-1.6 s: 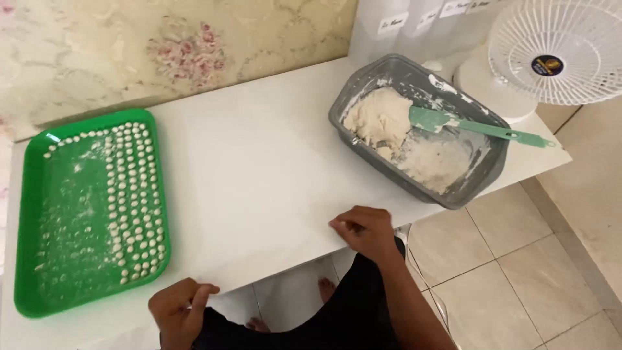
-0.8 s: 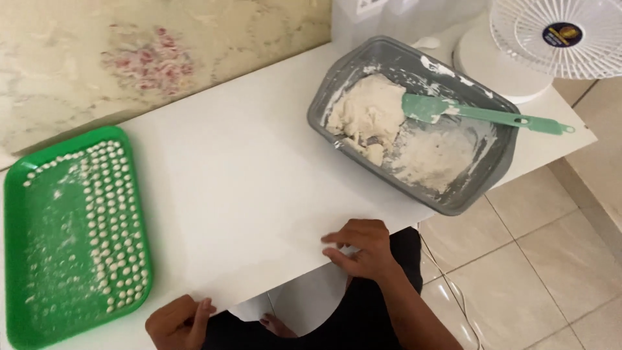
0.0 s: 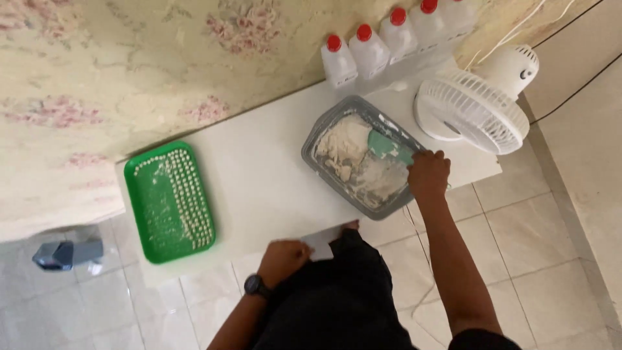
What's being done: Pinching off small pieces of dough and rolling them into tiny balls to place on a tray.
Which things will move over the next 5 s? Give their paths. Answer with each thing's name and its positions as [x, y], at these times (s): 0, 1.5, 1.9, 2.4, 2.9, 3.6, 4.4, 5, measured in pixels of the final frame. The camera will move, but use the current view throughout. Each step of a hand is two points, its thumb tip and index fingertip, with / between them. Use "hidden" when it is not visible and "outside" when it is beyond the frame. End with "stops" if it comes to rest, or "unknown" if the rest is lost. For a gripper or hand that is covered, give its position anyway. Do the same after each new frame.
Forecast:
mint green spatula: [403, 156] [358, 163] [343, 168] [342, 172] [347, 171] [360, 170] [352, 156] [350, 162]
left hand: [308, 252]/[305, 252] [305, 175]/[308, 153] [307, 174]/[309, 151] stops
right hand: [409, 168]/[416, 162] [363, 167]/[361, 157] [353, 169]/[343, 160] [353, 176]/[344, 169] [357, 173]/[345, 169] [366, 172]/[360, 165] [362, 157]/[348, 152] [364, 166]/[351, 157]

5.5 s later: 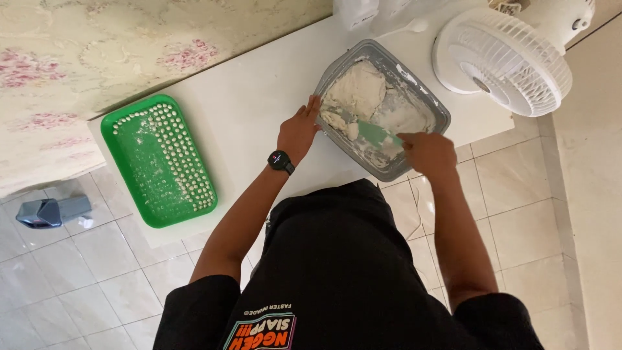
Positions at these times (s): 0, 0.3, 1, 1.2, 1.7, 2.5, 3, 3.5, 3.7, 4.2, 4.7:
mint green spatula: [395, 139] [400, 150] [362, 131] [363, 132] [362, 129] [311, 132] [354, 119] [381, 146] [389, 140] stops
small piece of white dough: [341, 123] [341, 123] [337, 118] [337, 120] [336, 118] [281, 129] [277, 142] [286, 127] [287, 132] [287, 135] [281, 139]
left hand: [319, 125]/[319, 98] [320, 124]/[319, 96] [317, 126]/[316, 97] [317, 126]/[315, 96] [318, 128]/[312, 97] [242, 144]/[250, 136] [286, 170]/[263, 130] [288, 146]/[291, 125] [290, 142]/[291, 130] [282, 144]/[285, 127] [275, 148]/[280, 136]
right hand: [405, 144]/[401, 137] [408, 155]/[405, 146] [368, 132]/[364, 125] [369, 134]/[365, 125] [365, 134]/[364, 127] [331, 145]/[313, 135] [359, 139]/[354, 127] [387, 157]/[382, 148] [402, 149]/[395, 142] [327, 160]/[321, 153] [283, 145]/[275, 123]

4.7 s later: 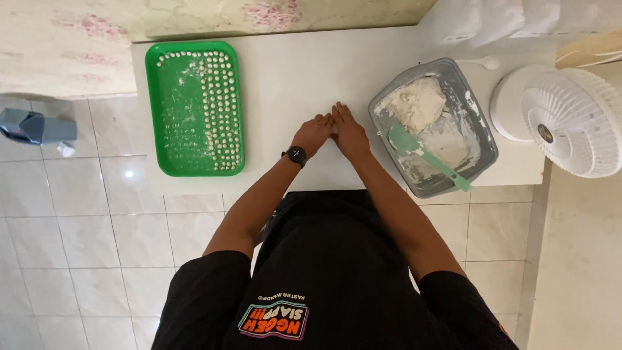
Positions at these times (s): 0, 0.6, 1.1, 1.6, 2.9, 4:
small piece of white dough: [331, 125] [327, 123] [337, 121] [333, 119] [319, 124] [305, 144]
left hand: [321, 132]/[330, 123] [320, 133]/[326, 119] [328, 132]/[332, 118] [320, 130]/[328, 114] [290, 140]/[295, 130] [277, 141]/[284, 129]
right hand: [333, 132]/[334, 108] [329, 135]/[329, 110] [280, 157]/[285, 151] [305, 136]/[313, 121] [328, 128]/[325, 121] [299, 156]/[307, 132]

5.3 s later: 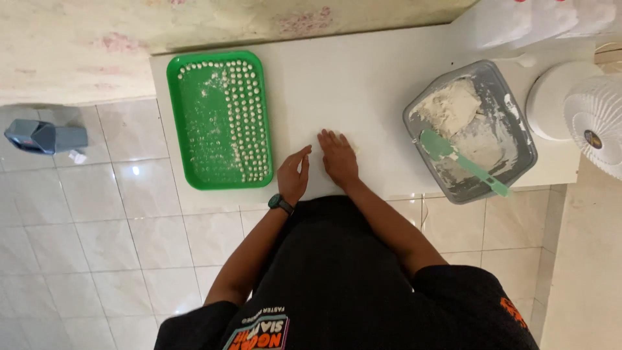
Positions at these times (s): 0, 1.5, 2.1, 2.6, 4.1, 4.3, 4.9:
mint green spatula: [462, 160] [462, 160] [462, 160] [462, 160] [463, 164] [472, 157] [484, 132]
small piece of white dough: hidden [327, 135] [319, 140] [312, 146] [349, 124] [351, 135] [349, 139]
left hand: [305, 156]/[310, 145] [294, 158]/[297, 145] [295, 160]/[299, 150] [293, 126]/[307, 111] [357, 119]/[359, 112] [366, 144]/[362, 120] [406, 141]/[399, 116]
right hand: [325, 154]/[319, 136] [306, 112]/[311, 113] [310, 126]/[320, 128] [300, 140]/[301, 145] [459, 167]/[463, 162] [475, 171]/[477, 166] [486, 140]/[479, 128]

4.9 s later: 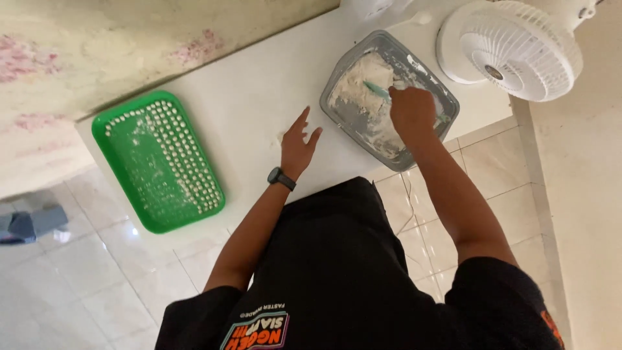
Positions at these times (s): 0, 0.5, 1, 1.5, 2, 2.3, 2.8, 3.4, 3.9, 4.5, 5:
mint green spatula: [391, 96] [399, 98] [415, 97] [404, 90] [385, 115] [387, 112] [384, 103] [374, 111] [382, 99] [408, 90] [401, 89]
small piece of white dough: [280, 140] [280, 140] [280, 140] [280, 140] [280, 140] [280, 140] [280, 140] [280, 140] [280, 140] [287, 138] [295, 136]
large lump of white dough: [363, 82] [363, 85] [361, 83] [359, 77] [352, 83] [353, 89] [348, 90] [349, 92] stops
left hand: [320, 128]/[307, 107] [342, 114]/[321, 98] [338, 114]/[318, 85] [337, 115]/[319, 84] [341, 119]/[317, 93] [342, 121]/[317, 96] [343, 121]/[317, 96] [340, 121]/[316, 97] [342, 122]/[316, 100] [311, 148]/[294, 123] [306, 136]/[284, 114]
right hand: [399, 102]/[391, 93] [405, 99]/[402, 106] [420, 99]/[419, 96] [404, 91]/[399, 82] [390, 129]/[378, 108] [398, 130]/[384, 112] [385, 103]/[386, 100] [381, 112]/[380, 116] [382, 97]/[382, 96] [409, 90]/[410, 91] [362, 111]/[350, 109]

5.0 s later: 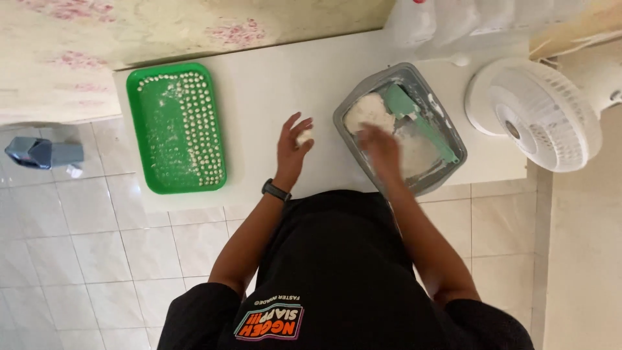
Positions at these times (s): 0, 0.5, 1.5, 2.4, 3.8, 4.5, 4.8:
small piece of white dough: [303, 137] [289, 159] hidden hidden hidden hidden hidden
left hand: [312, 140]/[298, 113] [261, 145]/[257, 122] [238, 158]/[240, 145] [234, 159]/[238, 147] [234, 160]/[239, 149] [232, 156]/[237, 143] [232, 162]/[236, 149]
right hand: [371, 131]/[361, 126] [299, 119]/[290, 151] [257, 157]/[268, 134] [263, 163]/[267, 143] [253, 170]/[258, 147] [252, 169]/[250, 141] [248, 141]/[251, 113]

